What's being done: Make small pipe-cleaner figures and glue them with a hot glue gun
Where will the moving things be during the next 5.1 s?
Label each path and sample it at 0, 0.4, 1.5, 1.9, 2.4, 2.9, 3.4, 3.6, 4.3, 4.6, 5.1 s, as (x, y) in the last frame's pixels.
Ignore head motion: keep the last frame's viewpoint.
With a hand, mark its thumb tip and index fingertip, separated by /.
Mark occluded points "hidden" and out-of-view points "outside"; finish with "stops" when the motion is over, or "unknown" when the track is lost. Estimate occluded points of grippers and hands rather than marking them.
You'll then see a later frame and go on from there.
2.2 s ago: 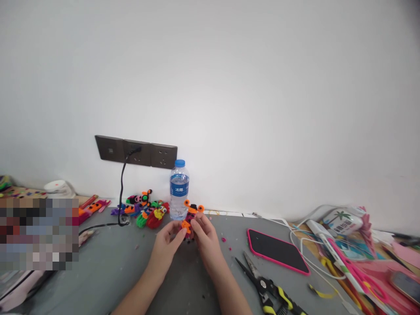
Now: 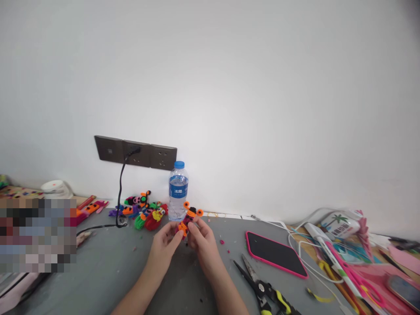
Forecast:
orange, purple and black pipe-cleaner figure: (188, 220) (188, 220) (182, 218) (177, 214) (179, 215) (185, 220) (189, 218) (188, 216) (194, 220) (190, 223) (188, 221)
left hand: (187, 229)/(185, 229) (186, 229)/(186, 229) (180, 227)/(178, 222) (175, 222)/(171, 218) (175, 223)/(172, 218) (181, 227)/(178, 223) (183, 228)/(179, 223) (181, 226)/(178, 222) (184, 227)/(181, 222) (178, 222)/(177, 225) (186, 231)/(184, 226)
right hand: (191, 222)/(192, 225) (194, 219)/(193, 231) (210, 214)/(203, 215) (204, 223)/(205, 227) (218, 230)/(211, 227) (224, 245)/(221, 244) (223, 224)/(223, 223) (226, 220)/(224, 217) (212, 229)/(210, 219) (216, 231)/(212, 232) (216, 237)/(215, 237)

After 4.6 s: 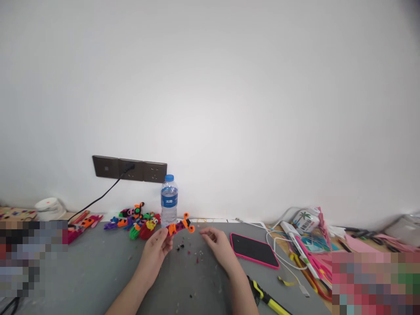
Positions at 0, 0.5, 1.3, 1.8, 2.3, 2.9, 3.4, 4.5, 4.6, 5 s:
orange, purple and black pipe-cleaner figure: (178, 227) (177, 227) (185, 236) (186, 268) (186, 268) (186, 268) (186, 268) (186, 268) (186, 268) (195, 263)
left hand: (170, 228)/(169, 232) (177, 236)/(175, 232) (181, 244)/(176, 236) (182, 248)/(180, 259) (181, 243)/(180, 249) (180, 241)/(177, 254) (176, 235)/(173, 245) (178, 239)/(175, 247) (179, 245)/(177, 250) (188, 270)/(191, 258)
right hand: (204, 235)/(201, 236) (204, 239)/(203, 240) (203, 236)/(202, 234) (204, 228)/(206, 229) (179, 245)/(182, 249) (178, 245)/(181, 252) (184, 236)/(183, 240) (206, 235)/(210, 234) (209, 233)/(213, 234) (225, 228)/(227, 233)

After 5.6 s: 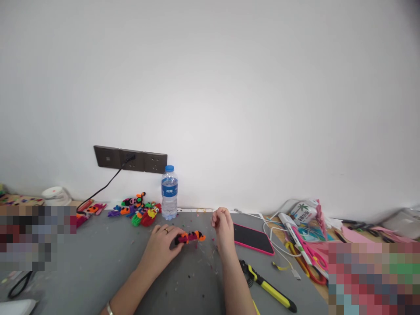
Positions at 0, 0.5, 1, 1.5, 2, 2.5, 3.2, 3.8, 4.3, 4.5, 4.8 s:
orange, purple and black pipe-cleaner figure: (190, 237) (178, 220) (176, 220) (174, 219) (167, 215) (172, 218) stops
left hand: (177, 241)/(184, 235) (169, 227)/(173, 221) (168, 227)/(172, 223) (167, 227)/(172, 223) (163, 222)/(166, 217) (167, 223)/(172, 217) (168, 224)/(173, 218) (169, 227)/(174, 220) (170, 229)/(177, 223) (169, 229)/(178, 223) (169, 227)/(175, 221)
right hand: (216, 210)/(218, 216) (182, 223)/(184, 221) (179, 219)/(180, 226) (184, 219)/(184, 226) (208, 210)/(209, 219) (184, 222)/(179, 219) (188, 221)/(187, 225) (186, 220)/(184, 222) (188, 218)/(186, 223) stops

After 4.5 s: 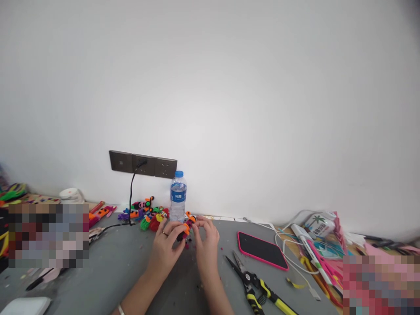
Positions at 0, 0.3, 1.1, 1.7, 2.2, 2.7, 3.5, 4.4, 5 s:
orange, purple and black pipe-cleaner figure: (187, 226) (187, 224) (166, 215) (189, 228) (188, 223) (191, 222) (191, 224) (172, 216) (173, 207)
pale pink hot glue gun: (60, 264) (60, 264) (60, 264) (60, 264) (60, 264) (60, 264) (72, 247) (172, 212) (204, 231)
left hand: (178, 234)/(187, 229) (178, 232)/(184, 227) (168, 220)/(160, 221) (186, 238)/(181, 221) (186, 232)/(186, 231) (188, 232)/(187, 231) (189, 234)/(189, 232) (174, 220)/(172, 219) (174, 219)/(169, 219)
right hand: (195, 224)/(193, 228) (198, 223)/(194, 227) (218, 217)/(215, 229) (196, 224)/(193, 229) (213, 221)/(210, 225) (201, 226)/(201, 233) (40, 290)/(48, 279) (158, 228)/(158, 228) (194, 239)/(189, 241)

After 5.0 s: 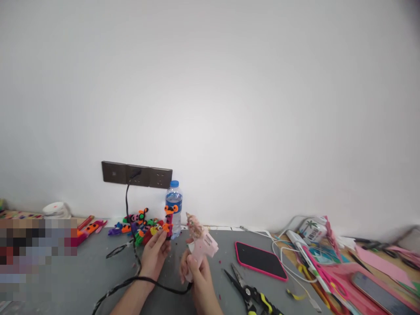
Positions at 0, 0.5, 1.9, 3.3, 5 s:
orange, purple and black pipe-cleaner figure: (169, 220) (175, 225) (173, 224) (173, 228) hidden
pale pink hot glue gun: (201, 244) (200, 247) (202, 246) (197, 246) (154, 258)
right hand: (192, 255)/(186, 257) (194, 254)/(183, 256) (194, 254)/(187, 255) (188, 252)/(189, 270) (148, 283)/(158, 247)

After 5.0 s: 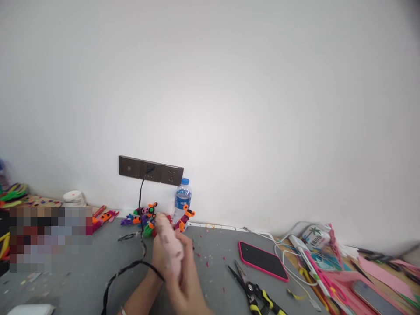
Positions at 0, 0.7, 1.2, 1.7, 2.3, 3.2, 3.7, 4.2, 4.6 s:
orange, purple and black pipe-cleaner figure: hidden (184, 216) (183, 215) (187, 218) (186, 218) (191, 226) (195, 228) (196, 229) (193, 227)
pale pink hot glue gun: (170, 244) (97, 249) (103, 252) stops
right hand: (166, 265)/(172, 236) (88, 292)/(105, 242) (207, 242)/(204, 242) (195, 245)/(194, 246) (196, 247)/(194, 249) (203, 225)/(200, 230) (202, 226)/(200, 230) (202, 227)/(201, 231) (206, 224)/(203, 230)

